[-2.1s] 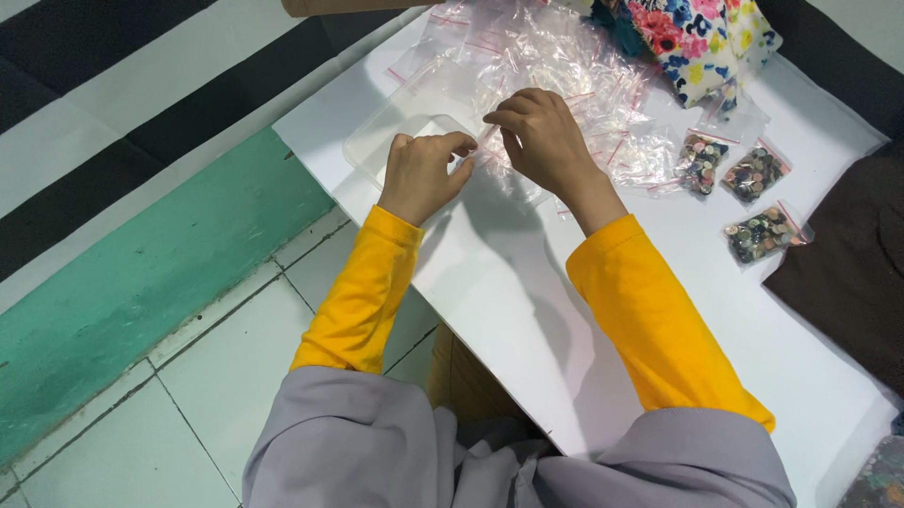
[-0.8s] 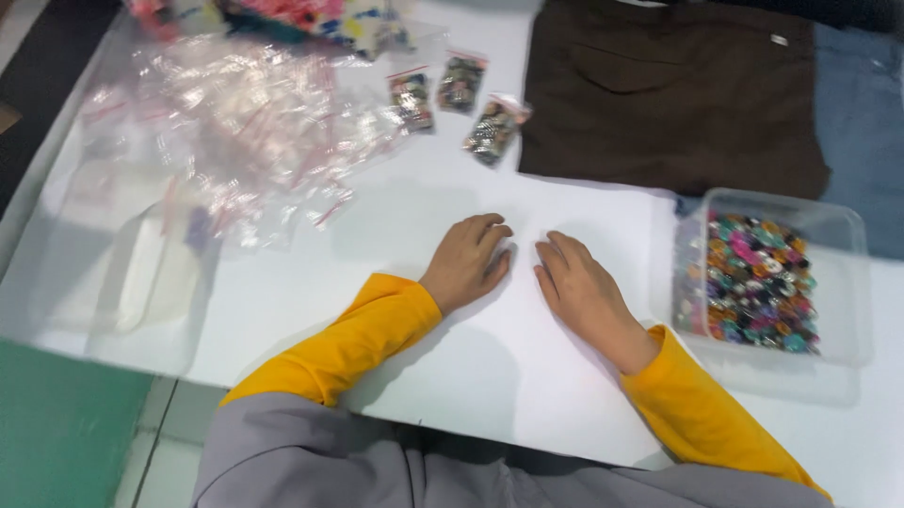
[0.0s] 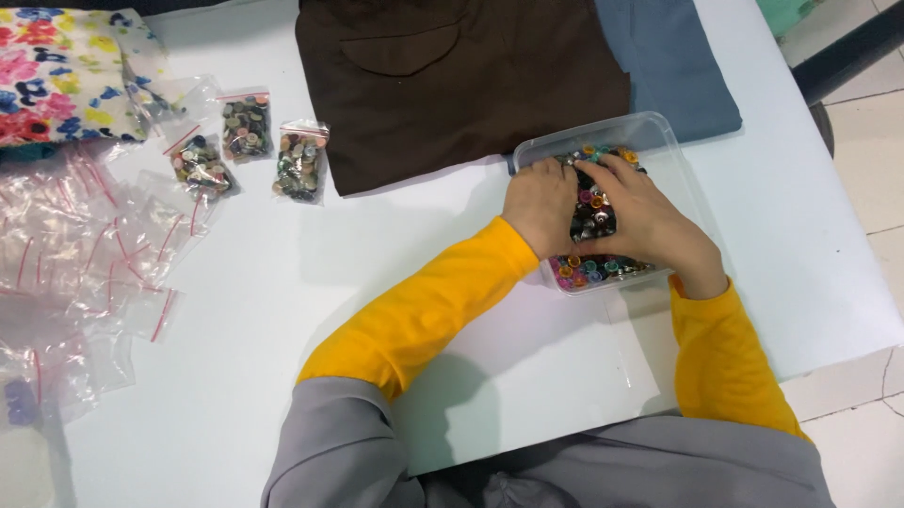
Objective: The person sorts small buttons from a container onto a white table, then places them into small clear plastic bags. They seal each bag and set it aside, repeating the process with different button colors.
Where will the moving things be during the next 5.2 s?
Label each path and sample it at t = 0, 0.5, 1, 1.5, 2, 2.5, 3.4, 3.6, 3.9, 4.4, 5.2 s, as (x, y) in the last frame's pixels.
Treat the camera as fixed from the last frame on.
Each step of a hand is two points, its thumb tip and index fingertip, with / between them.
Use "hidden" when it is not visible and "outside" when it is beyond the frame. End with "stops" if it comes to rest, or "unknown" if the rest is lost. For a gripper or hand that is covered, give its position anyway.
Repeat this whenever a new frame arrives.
pink translucent button: hidden hidden hidden hidden hidden hidden hidden hidden hidden (567, 192) (359, 256)
pink translucent button: hidden hidden hidden hidden hidden hidden hidden hidden hidden (584, 205) (439, 308)
left hand: (570, 249)/(564, 175) (553, 195)/(566, 187) (569, 185)/(592, 148) (561, 222)/(557, 210) (566, 195)/(575, 183) (570, 195)/(572, 187) (570, 214)/(567, 198) (565, 223)/(567, 201) (565, 213)/(565, 203) (566, 205)/(575, 185) (370, 260)/(368, 250)
right hand: (569, 252)/(573, 162) (597, 200)/(584, 172) (608, 187)/(594, 166) (591, 237)/(585, 210) (599, 208)/(589, 198) (611, 202)/(595, 195) (589, 210)/(590, 201) (597, 199)/(600, 184) (594, 208)/(593, 190) (586, 216)/(586, 197) (418, 314)/(422, 302)

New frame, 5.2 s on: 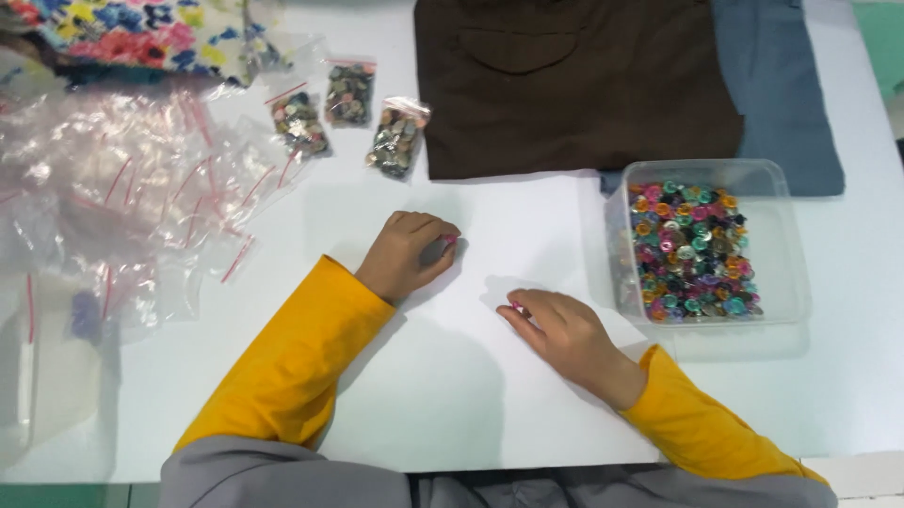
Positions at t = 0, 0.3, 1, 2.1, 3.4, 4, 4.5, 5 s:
pink translucent button: (518, 308) (511, 247) (491, 230) stops
pink translucent button: hidden hidden hidden hidden hidden (576, 223) (384, 232) (365, 237)
pink translucent button: hidden hidden hidden hidden (686, 216) (610, 271) hidden hidden
left hand: (454, 246)/(455, 235) (456, 252)/(458, 237) (455, 245)/(460, 231) (627, 224)/(643, 207) (670, 222)/(694, 208) (581, 234)/(594, 214) (391, 239)/(390, 226) (375, 244)/(372, 228)
right hand: (502, 309)/(510, 299) (494, 253)/(505, 243) (485, 237)/(489, 228) (676, 219)/(671, 199) (685, 226)/(685, 207) (602, 285)/(608, 280) (462, 281)/(460, 272) (407, 236)/(403, 230)

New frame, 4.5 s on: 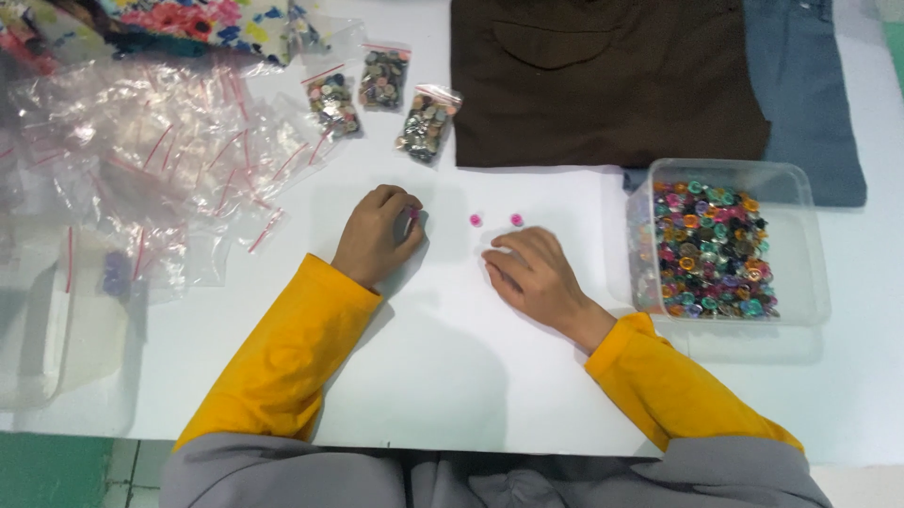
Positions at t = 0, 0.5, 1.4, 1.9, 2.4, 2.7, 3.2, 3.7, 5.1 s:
pink translucent button: (412, 213) (394, 217) (392, 216) (394, 217) hidden hidden hidden (387, 223) (382, 219)
left hand: (419, 221)/(419, 208) (403, 224)/(401, 209) (400, 225)/(399, 209) (400, 226)/(397, 215) (437, 239)/(428, 209) (429, 227)/(425, 212) (413, 230)/(409, 200) (395, 223)/(394, 207) (677, 195)/(675, 201)
right hand: (487, 265)/(486, 256) (435, 219)/(432, 212) (447, 225)/(447, 209) (474, 221)/(481, 217) (514, 225)/(516, 212) (520, 223)/(519, 213) (475, 235)/(475, 210) (478, 228)/(480, 212) (694, 240)/(704, 197)

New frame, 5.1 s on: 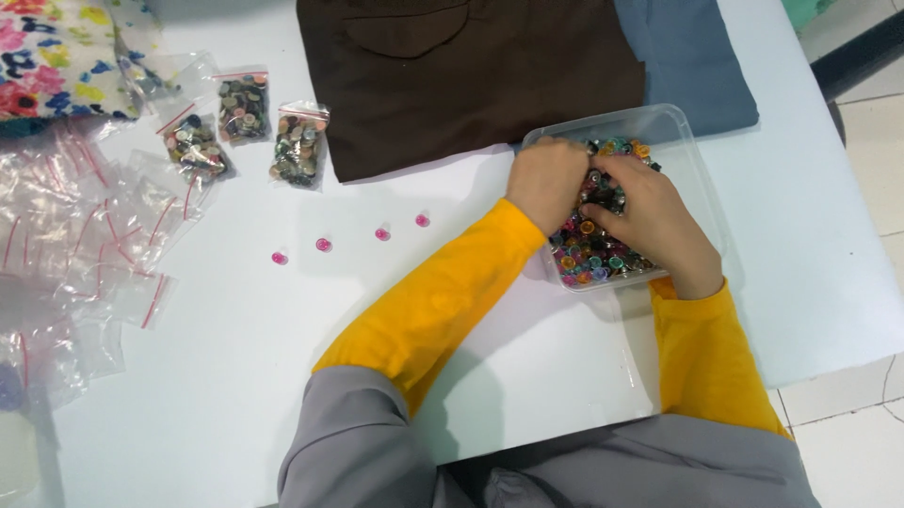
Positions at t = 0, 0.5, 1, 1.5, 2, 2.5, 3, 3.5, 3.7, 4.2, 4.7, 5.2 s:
pink translucent button: hidden hidden hidden hidden (590, 149) (374, 265) (373, 253) (376, 246) (378, 245) stops
left hand: (568, 161)/(569, 167) (563, 171)/(564, 176) (561, 176)/(569, 168) (562, 179)/(567, 172) (588, 161)/(590, 137) (383, 273)/(381, 254) (377, 263)/(374, 243) (376, 260)/(372, 232) (380, 257)/(371, 226) (381, 260)/(377, 232) (382, 264)/(377, 234) (529, 248)/(534, 223)
right hand: (587, 206)/(586, 161) (589, 197)/(584, 176) (600, 189)/(588, 157) (591, 200)/(585, 190) (622, 164)/(611, 152) (432, 345)/(419, 341) (414, 252)/(408, 231) (408, 245)/(409, 218) (409, 243)/(410, 221) (410, 243)/(411, 222) (408, 256)/(407, 233) (540, 231)/(529, 222)

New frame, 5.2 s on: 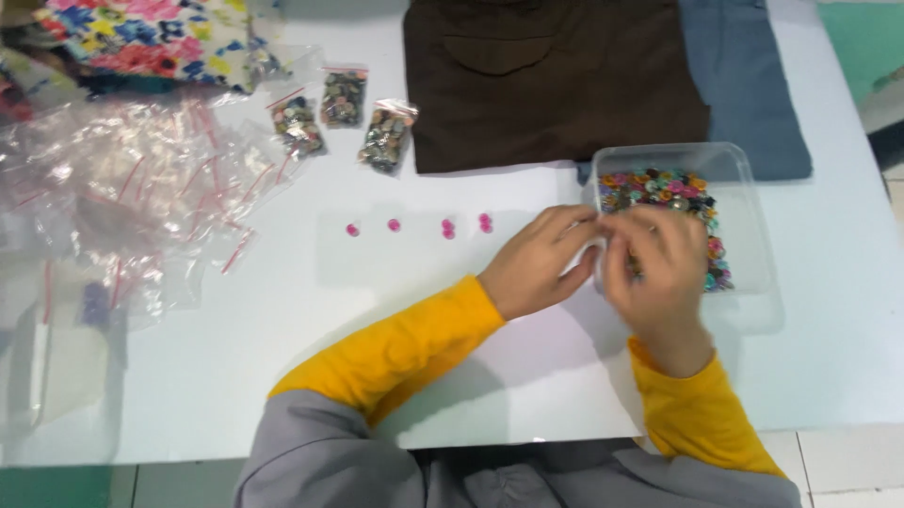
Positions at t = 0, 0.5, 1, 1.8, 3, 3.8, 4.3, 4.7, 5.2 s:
pink translucent button: hidden hidden hidden hidden hidden (469, 236) (376, 254) (355, 245) (360, 238)
left hand: (595, 251)/(605, 227) (625, 250)/(635, 222) (642, 217)/(646, 207) (637, 244)/(646, 235) (621, 242)/(622, 239) (475, 245)/(479, 228) (386, 258)/(380, 249) (358, 251)/(349, 218) (364, 242)/(360, 227)
right hand: (614, 233)/(605, 223) (643, 255)/(640, 204) (658, 229)/(658, 191) (652, 244)/(663, 229) (646, 249)/(644, 238) (488, 300)/(481, 292) (407, 253)/(402, 245) (391, 243)/(388, 224) (394, 231)/(397, 222)

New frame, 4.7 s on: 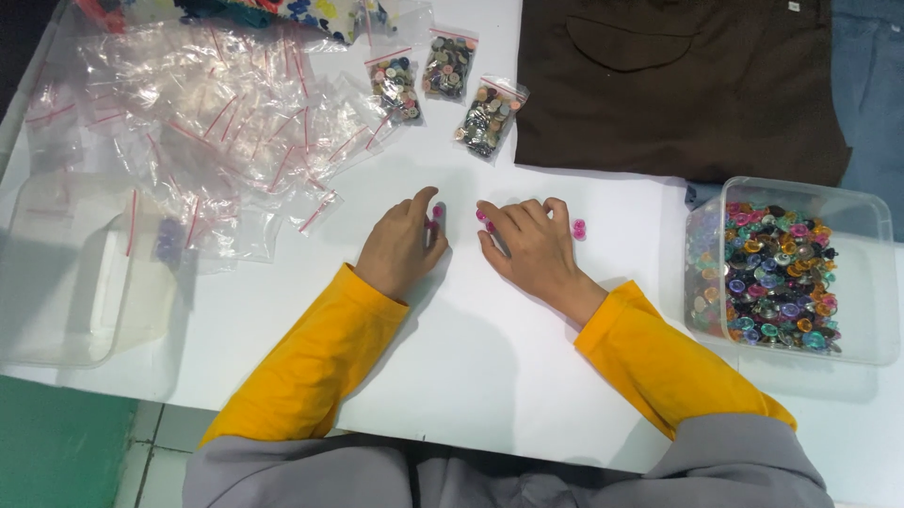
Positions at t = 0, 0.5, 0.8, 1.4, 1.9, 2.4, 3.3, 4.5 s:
left hand: (436, 231)/(433, 195) (447, 224)/(443, 206) (447, 227)/(443, 203) (440, 230)/(440, 205) (445, 229)/(452, 197) (713, 303)/(739, 283) (716, 250)/(722, 247) (736, 276)/(746, 269)
right hand: (480, 231)/(480, 211) (484, 219)/(488, 210) (484, 222)/(490, 210) (484, 227)/(490, 211) (510, 256)/(520, 236) (756, 282)/(750, 267) (769, 277)/(770, 246) (810, 268)/(794, 243)

